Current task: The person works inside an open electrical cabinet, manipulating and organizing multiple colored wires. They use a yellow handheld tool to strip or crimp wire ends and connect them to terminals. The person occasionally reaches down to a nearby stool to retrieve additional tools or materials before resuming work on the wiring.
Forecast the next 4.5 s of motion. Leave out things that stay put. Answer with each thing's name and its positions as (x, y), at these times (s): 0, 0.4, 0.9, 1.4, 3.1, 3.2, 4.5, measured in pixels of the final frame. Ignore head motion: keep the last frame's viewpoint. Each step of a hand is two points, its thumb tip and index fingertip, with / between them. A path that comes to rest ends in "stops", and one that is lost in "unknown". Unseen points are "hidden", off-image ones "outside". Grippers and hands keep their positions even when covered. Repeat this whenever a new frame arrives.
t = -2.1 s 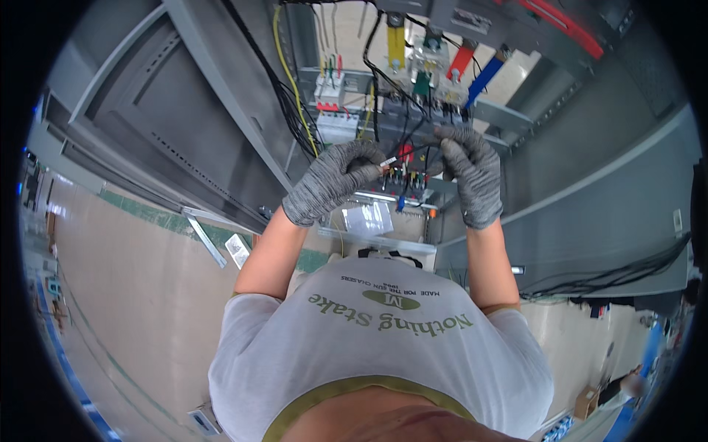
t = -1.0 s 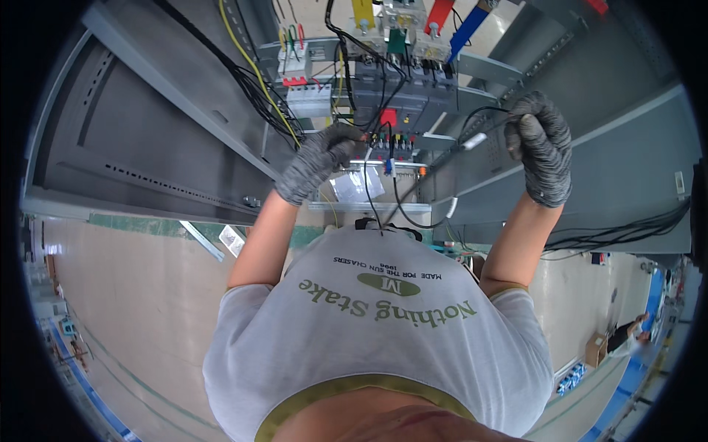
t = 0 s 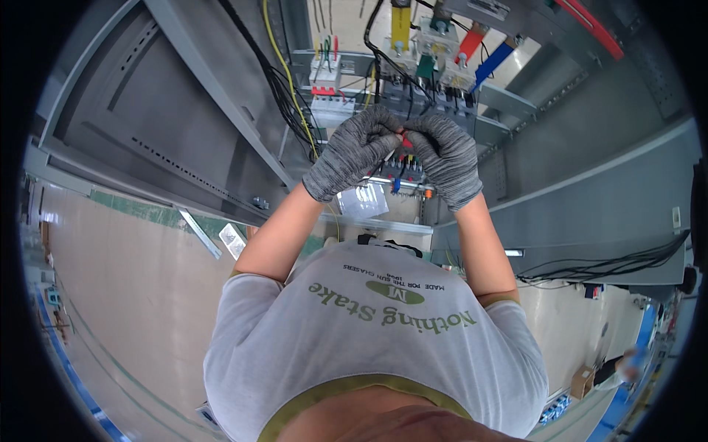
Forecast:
bundle of black wires with white markers: (412, 105) (382, 66) (386, 60) stops
left hand: (396, 139)/(397, 129) (375, 65)/(375, 56) (381, 61)/(383, 58) (393, 82)/(383, 63) (402, 111)/(401, 102) (404, 114)/(403, 105) (382, 68)/(382, 66)
right hand: (415, 135)/(411, 125) (401, 75)/(399, 67) (390, 58)/(399, 55) (387, 58)/(393, 56) (388, 60)/(392, 54) (389, 60)/(392, 54) (394, 60)/(396, 59)

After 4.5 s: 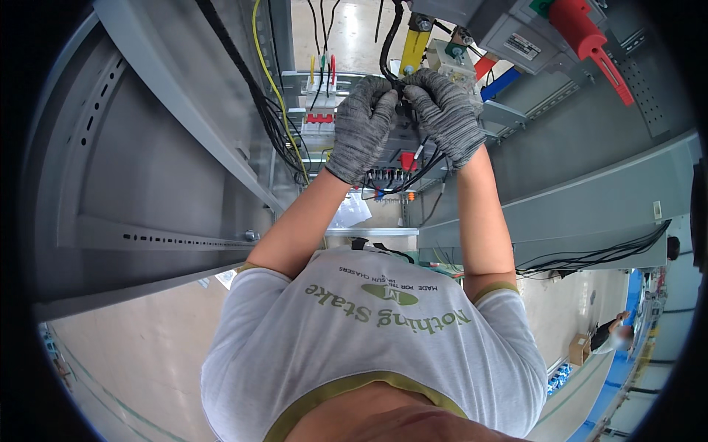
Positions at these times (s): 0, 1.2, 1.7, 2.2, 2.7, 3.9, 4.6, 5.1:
bundle of black wires with white markers: (398, 87) (399, 87) (398, 85) (395, 48) (394, 86) (410, 93) (406, 95) (402, 92)
left hand: (393, 96)/(392, 93) (389, 98)/(396, 81) (391, 86)/(382, 79) (430, 86)/(415, 72) (399, 96)/(410, 85) (407, 92)/(413, 87) (389, 103)/(401, 111) (405, 120)/(406, 113)
right hand: (410, 89)/(409, 87) (408, 90)/(411, 89) (406, 86)/(411, 76) (409, 93)/(411, 77) (403, 80)/(403, 84) (423, 103)/(416, 110) (413, 104)/(416, 93) (411, 85)/(410, 88)

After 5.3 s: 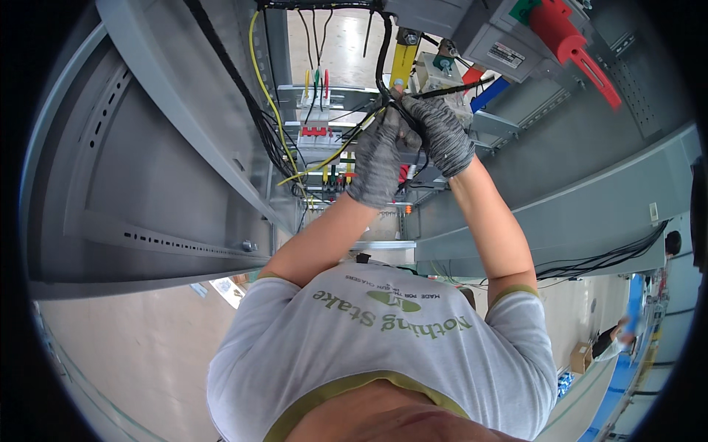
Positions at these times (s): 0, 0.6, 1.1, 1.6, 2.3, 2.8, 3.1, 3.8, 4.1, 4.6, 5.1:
bundle of black wires with white markers: (398, 107) (397, 110) (395, 113) (400, 112) (401, 116) (410, 108) (407, 95) stops
left hand: (394, 117)/(403, 99) (394, 111)/(402, 118) (392, 124)/(398, 133) (394, 122)/(405, 106) (403, 125)/(407, 124) (398, 113)/(396, 106) (390, 92)/(398, 82) (389, 87)/(395, 78) (381, 87)/(387, 73) (390, 86)/(382, 72) (392, 90)/(385, 83)
right hand: (405, 100)/(397, 108) (413, 112)/(406, 119) (407, 120)/(410, 116) (410, 110)/(404, 117) (415, 128)/(418, 125) (422, 119)/(422, 106) (428, 102)/(433, 96) (431, 101)/(437, 95) stops

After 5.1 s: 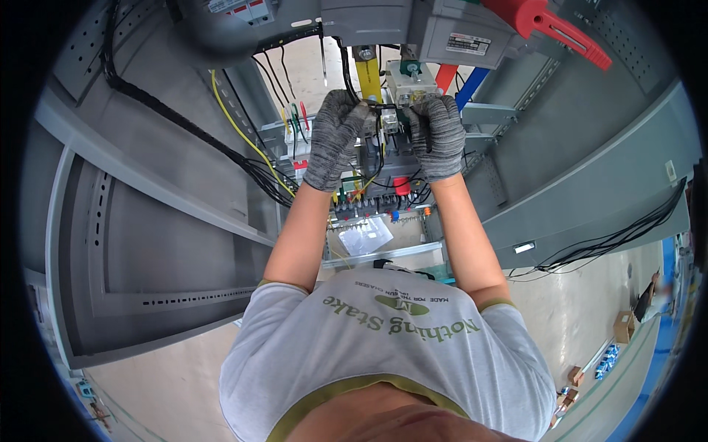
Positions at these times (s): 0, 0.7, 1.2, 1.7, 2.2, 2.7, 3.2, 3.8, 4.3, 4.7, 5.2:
bundle of black wires with white markers: (384, 106) (386, 109) (384, 106) (386, 105) (391, 105) (397, 123) (400, 124) (412, 125) stops
left hand: (368, 108)/(361, 101) (371, 113)/(360, 99) (372, 105)/(355, 82) (376, 103)/(361, 86) (369, 104)/(356, 85) (389, 151)/(382, 133) (400, 129)/(407, 121) (404, 123)/(412, 122) (404, 123)/(412, 126) (402, 118)/(409, 121) (403, 110)/(406, 116)
right hand: (413, 111)/(419, 106) (412, 112)/(417, 107) (415, 111)/(420, 104) (416, 109)/(421, 105) (421, 115)/(423, 109) (410, 131)/(411, 123) (410, 124)/(411, 124) (444, 141)/(442, 123) (437, 146)/(425, 136) (435, 150)/(424, 135) (436, 148)/(430, 126)

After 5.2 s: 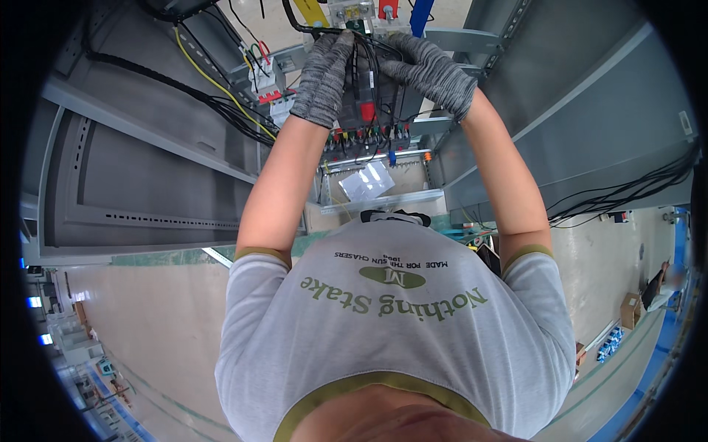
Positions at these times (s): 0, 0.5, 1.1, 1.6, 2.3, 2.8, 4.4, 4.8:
left hand: (348, 31)/(356, 38) (346, 30)/(358, 40) (347, 33)/(356, 43) (352, 32)/(359, 41) (354, 35)/(363, 44) (360, 39)/(366, 44) (353, 56)/(344, 49) (347, 54)/(348, 43)
right hand: (383, 62)/(380, 44) (409, 115)/(400, 98) (424, 113)/(418, 103) (472, 139)/(459, 120) (453, 130)/(451, 122) (453, 91)/(447, 76) (358, 45)/(361, 48) (367, 45)/(365, 44)

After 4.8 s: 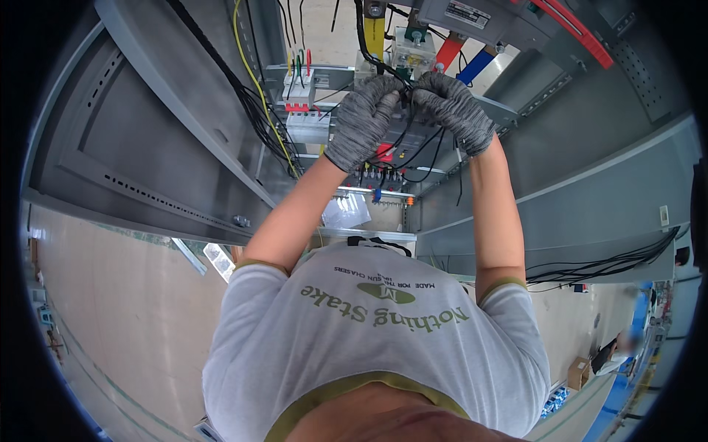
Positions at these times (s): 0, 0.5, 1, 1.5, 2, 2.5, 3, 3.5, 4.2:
bundle of black wires with white markers: (407, 88) (410, 83) (407, 86) (402, 88) (408, 90) (418, 95) (427, 97) (424, 93) (432, 93)
left hand: (393, 96)/(397, 86) (400, 95)/(403, 87) (399, 100)/(404, 92) (396, 96)/(396, 93) (402, 93)/(396, 88) (406, 91)/(401, 88) (407, 91)/(404, 85) (403, 87)/(399, 81) (413, 84)/(407, 81)
right hand: (415, 94)/(411, 92) (418, 91)/(422, 85) (412, 90)/(416, 91) (407, 89)/(407, 89) (414, 94)/(417, 93) (432, 109)/(430, 105) (453, 126)/(445, 117) (442, 122)/(435, 107) (430, 159)/(421, 149)

